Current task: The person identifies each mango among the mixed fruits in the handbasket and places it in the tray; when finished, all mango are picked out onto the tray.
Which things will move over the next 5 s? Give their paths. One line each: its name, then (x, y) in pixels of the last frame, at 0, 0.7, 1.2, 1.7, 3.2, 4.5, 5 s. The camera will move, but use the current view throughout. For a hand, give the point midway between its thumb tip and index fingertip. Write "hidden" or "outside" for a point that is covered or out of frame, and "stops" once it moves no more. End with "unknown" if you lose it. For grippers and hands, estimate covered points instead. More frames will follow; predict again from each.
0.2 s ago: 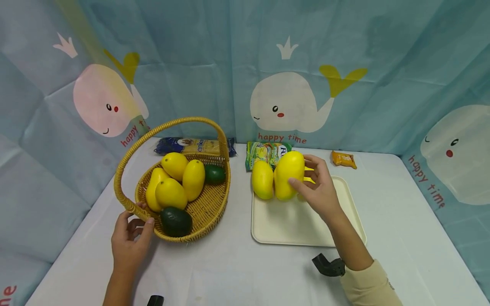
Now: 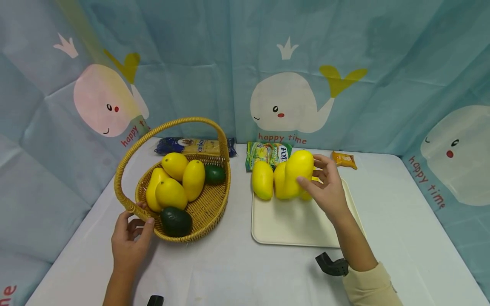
yellow mango: (299, 173) (330, 171) (330, 179) stops
right hand: (302, 166) (334, 163) (334, 171) (332, 173) (309, 169) (184, 165) (184, 176)

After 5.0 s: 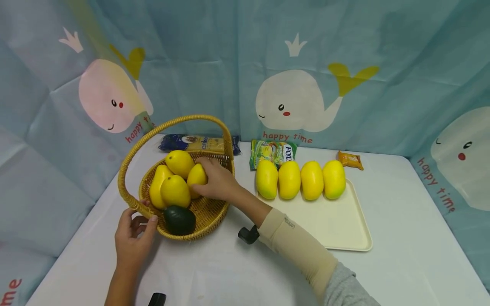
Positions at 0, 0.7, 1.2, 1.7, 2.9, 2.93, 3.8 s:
yellow mango: (198, 180) (194, 197) (195, 196) (198, 196) (221, 195) (222, 196) (261, 216)
right hand: (188, 174) (186, 198) (186, 192) (191, 189) (222, 190) (223, 191) (262, 210)

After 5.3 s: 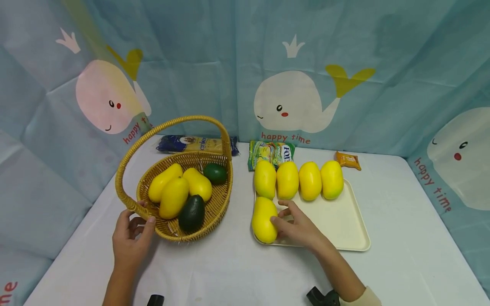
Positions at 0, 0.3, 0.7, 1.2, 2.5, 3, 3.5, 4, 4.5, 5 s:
yellow mango: (197, 184) (197, 184) (197, 184) (197, 184) (191, 182) (189, 175) (191, 175) (192, 178) (198, 183) (213, 187)
right hand: (270, 212) (274, 208) (267, 193) (217, 181) (183, 181) (183, 174) (185, 173) (186, 174) (194, 179) (211, 183)

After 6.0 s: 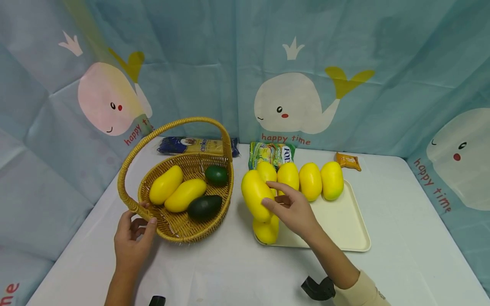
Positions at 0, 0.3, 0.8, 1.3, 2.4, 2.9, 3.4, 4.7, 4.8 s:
yellow mango: (257, 196) (272, 200) (292, 209) (295, 221) (292, 223) stops
right hand: (260, 193) (275, 198) (294, 206) (294, 216) (292, 217) (297, 208) (277, 197) (176, 195) (177, 195)

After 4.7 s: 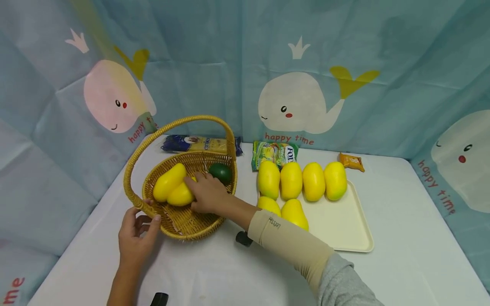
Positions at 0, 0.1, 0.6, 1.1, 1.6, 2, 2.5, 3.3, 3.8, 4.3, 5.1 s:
yellow mango: (183, 193) (183, 194) (177, 194) (176, 183) (184, 186) (198, 190) (211, 197) (262, 201) (296, 207) (318, 218) (322, 225)
right hand: (180, 193) (181, 193) (174, 195) (172, 187) (177, 183) (192, 183) (207, 188) (264, 188) (301, 194) (322, 206) (327, 214)

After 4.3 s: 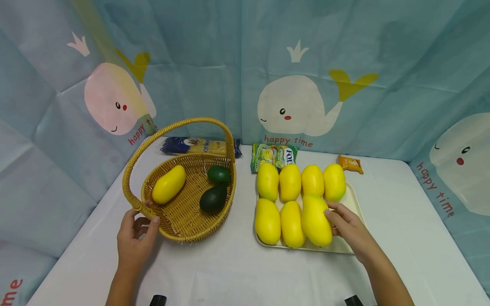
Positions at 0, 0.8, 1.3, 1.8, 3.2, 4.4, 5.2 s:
yellow mango: (169, 184) (169, 184) (169, 184) (169, 184) (169, 184) (184, 185) (189, 184)
right hand: (321, 208) (325, 216) (325, 216) (326, 216) (212, 183) (171, 187) (178, 179)

